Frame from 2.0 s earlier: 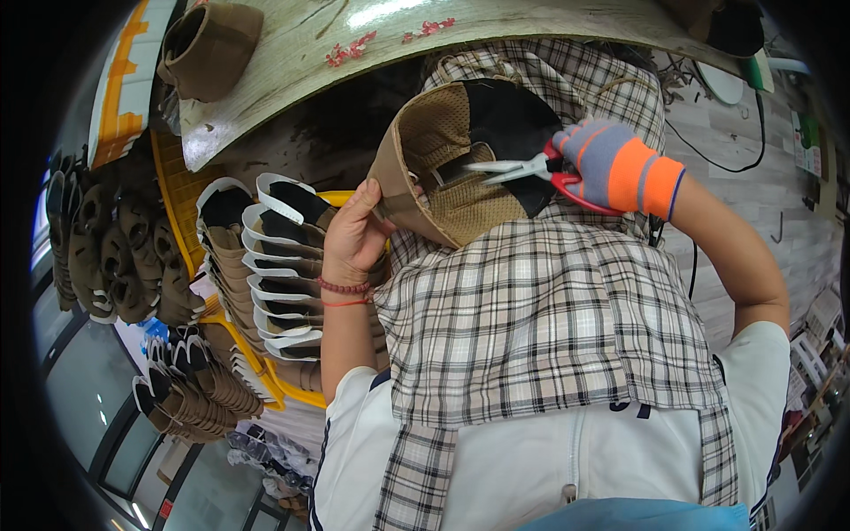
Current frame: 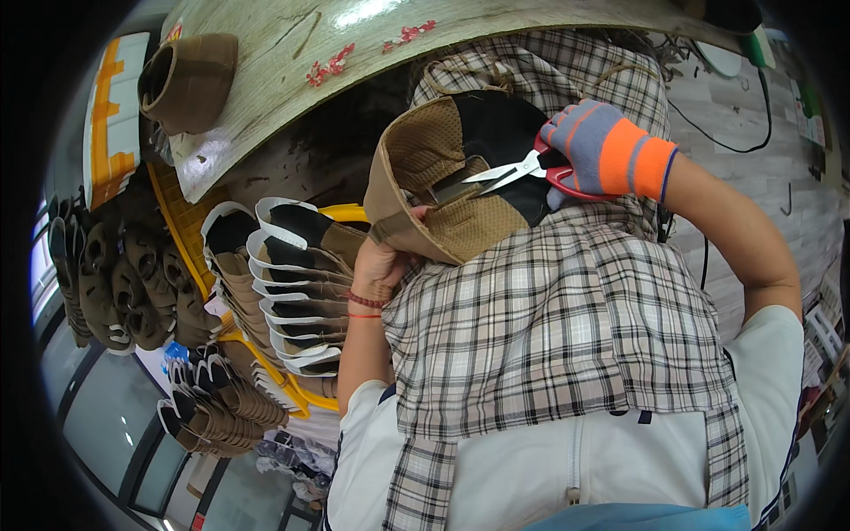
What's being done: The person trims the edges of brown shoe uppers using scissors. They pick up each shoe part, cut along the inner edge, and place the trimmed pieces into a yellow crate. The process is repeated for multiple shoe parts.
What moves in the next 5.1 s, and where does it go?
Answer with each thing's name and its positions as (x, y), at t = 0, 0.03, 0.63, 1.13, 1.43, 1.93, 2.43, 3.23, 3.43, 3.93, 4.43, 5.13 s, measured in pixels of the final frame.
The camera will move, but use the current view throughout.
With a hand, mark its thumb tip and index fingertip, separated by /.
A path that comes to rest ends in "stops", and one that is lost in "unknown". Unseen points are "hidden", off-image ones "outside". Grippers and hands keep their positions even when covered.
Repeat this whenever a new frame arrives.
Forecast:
red-handled scissors: (531, 165) (534, 166) (496, 179) (490, 182) (523, 169) (493, 146) (489, 172) (512, 135) (509, 132) (540, 134) (538, 133) (577, 103)
brown shoe upper: (449, 175) (449, 175) (442, 172) (443, 171) (447, 169) (440, 176) (437, 175) (453, 167) (453, 163) (454, 153) (454, 149) (130, 169)
left hand: (413, 225)/(420, 211) (413, 224)/(420, 211) (410, 222)/(422, 208) (409, 221)/(419, 207) (391, 207)/(396, 190) (362, 193)/(373, 176) (357, 192)/(372, 176) (379, 171)/(402, 155) (379, 170)/(406, 151) (394, 146)/(411, 133) (389, 153)/(406, 138) (91, 228)/(83, 177)
right hand: (552, 182)/(553, 142) (552, 184)/(553, 144) (521, 216)/(528, 154) (516, 195)/(530, 163) (552, 183)/(561, 176) (481, 166)/(539, 181) (484, 201)/(536, 178) (534, 144)/(531, 117) (537, 140)/(534, 111) (565, 149)/(562, 119) (559, 139)/(557, 113) (589, 120)/(600, 99)

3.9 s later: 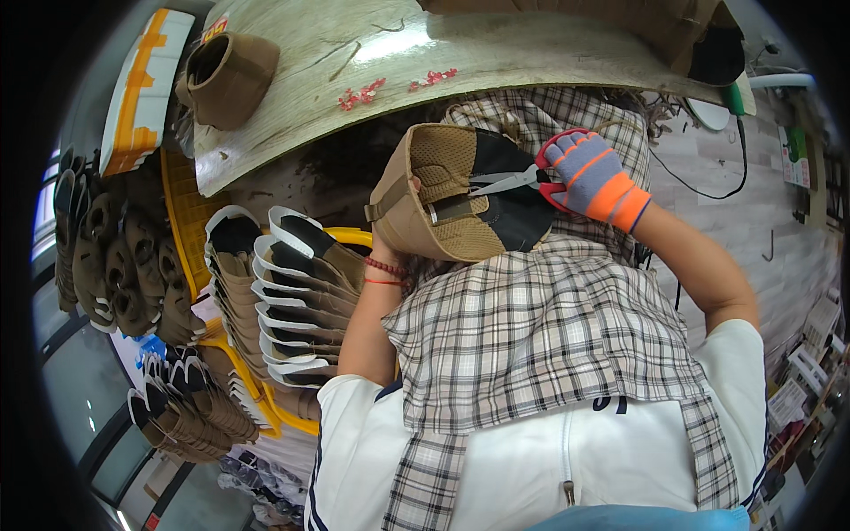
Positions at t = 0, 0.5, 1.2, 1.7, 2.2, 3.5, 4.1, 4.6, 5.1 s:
red-handled scissors: (529, 177) (527, 176) (563, 151) (567, 156) (568, 159) (522, 171) (533, 175) (532, 169) (525, 176)
brown shoe upper: (452, 192) (451, 188) (193, 130) (221, 88) (209, 90) stops
brown shoe upper: hidden hidden outside outside outside (447, 179) hidden hidden hidden
left hand: (400, 179)/(415, 170) (394, 186)/(410, 174) (144, 165)/(151, 116) (199, 69)/(208, 47) outside (380, 197)/(396, 182) unknown
right hand: (549, 190)/(548, 164) (545, 182)/(544, 159) (572, 167)/(583, 148) (571, 173)/(582, 153) (574, 172)/(584, 149) (538, 183)/(536, 160) (546, 188)/(548, 167) (544, 181)/(549, 161) (539, 185)/(538, 165)

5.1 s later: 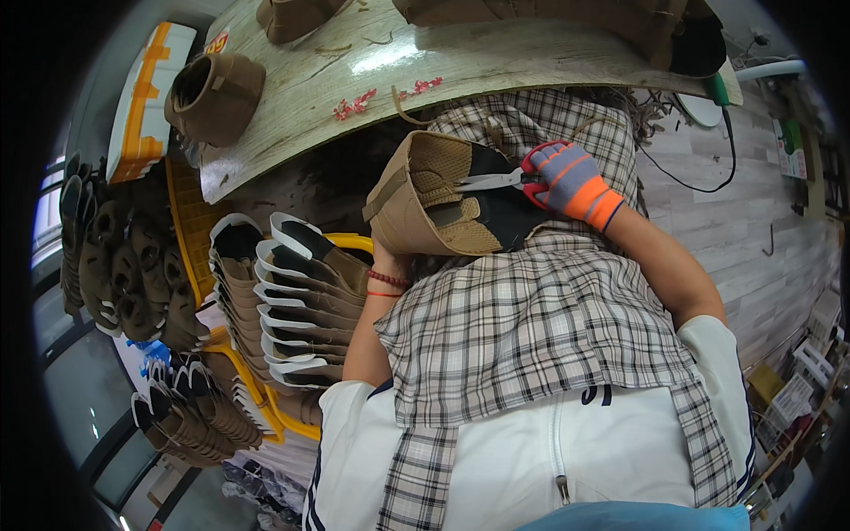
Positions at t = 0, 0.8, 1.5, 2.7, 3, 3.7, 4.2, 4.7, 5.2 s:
red-handled scissors: (515, 178) (518, 168) (502, 185) (477, 174) (471, 174) (490, 208) (471, 213) (463, 217) (499, 227)
brown shoe upper: hidden (440, 193) (443, 196) (435, 198) (435, 199) (432, 204) stops
right hand: (530, 186)/(528, 167) (521, 195)/(532, 180) (512, 178)/(530, 216) (457, 176)/(512, 213) (449, 184)/(507, 211) (512, 222)/(517, 195) (500, 226)/(505, 201) (491, 220)/(503, 213) (531, 234)/(525, 207)

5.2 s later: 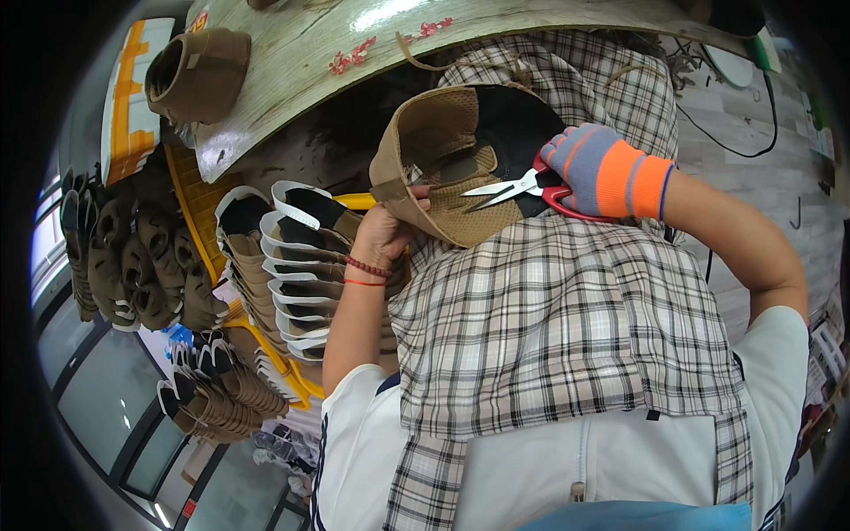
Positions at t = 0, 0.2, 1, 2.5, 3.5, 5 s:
red-handled scissors: (527, 183) (524, 184) (533, 153) (597, 115) (597, 122) (542, 118)
brown shoe upper: (454, 165) (454, 166) (456, 167) (192, 73) stops
brown shoe upper: outside outside outside outside outside (468, 144)
right hand: (563, 191)/(556, 160) (557, 189)/(550, 163) (555, 180)/(559, 134) (595, 133)/(589, 141) (594, 146)/(589, 145) (562, 131)/(564, 104)

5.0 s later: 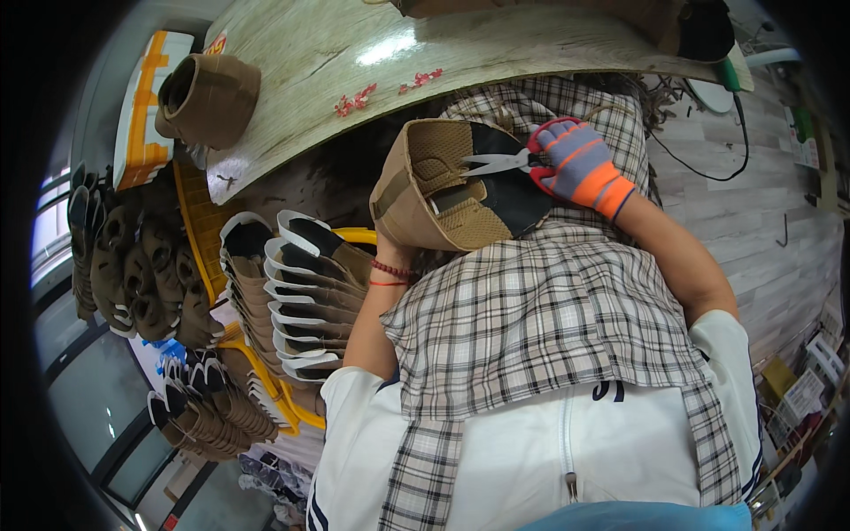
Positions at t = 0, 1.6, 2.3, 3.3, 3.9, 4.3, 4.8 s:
red-handled scissors: (521, 161) (517, 153) (529, 167) (515, 200) (473, 198) stops
brown shoe upper: (454, 185) (454, 182) (445, 182) (446, 190) (436, 193) stops
left hand: (396, 187)/(412, 172) (387, 186)/(408, 169) (384, 192)/(402, 185) (414, 233)/(416, 224) (414, 235)/(413, 223) (413, 229)/(414, 220) (410, 228)/(414, 219)
right hand: (539, 172)/(540, 146) (540, 160)/(539, 140) (541, 181)/(544, 160) (547, 210)/(545, 192) (501, 186)/(498, 174) stops

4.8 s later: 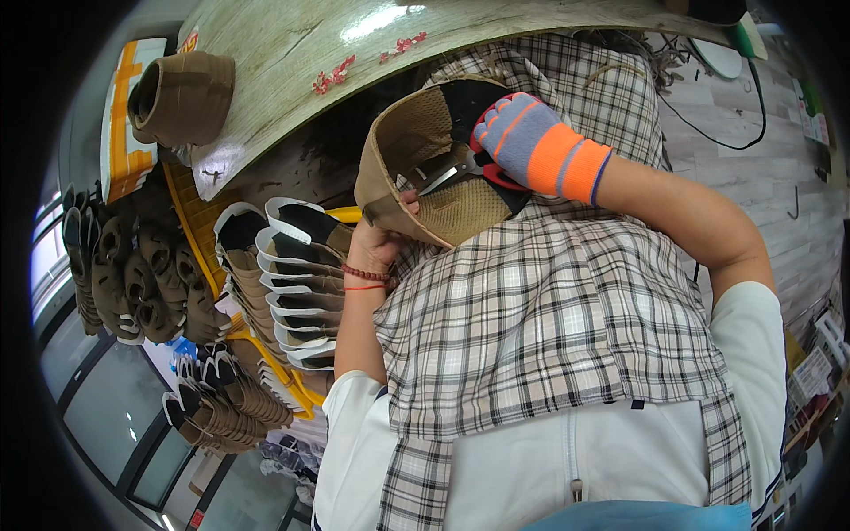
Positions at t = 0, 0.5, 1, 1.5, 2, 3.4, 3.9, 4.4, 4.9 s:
red-handled scissors: (469, 165) (465, 161) (516, 146) (504, 162) (476, 174) (480, 135) (473, 138) (484, 164) (512, 143)
left hand: (405, 204)/(409, 195) (401, 201)/(407, 194) (415, 207)/(414, 194) (418, 210)/(420, 193) (414, 210)/(411, 195) (360, 163)/(369, 150) (353, 170)/(370, 154) (375, 164)/(380, 149) (403, 135)/(403, 115)
right hand: (500, 151)/(496, 139) (500, 150)/(492, 137) (535, 166)/(539, 128) (531, 173)/(538, 148) (497, 194)/(510, 161) (460, 145)/(531, 175) (448, 152)/(524, 177) (495, 181)/(536, 186) (514, 129)/(559, 183)

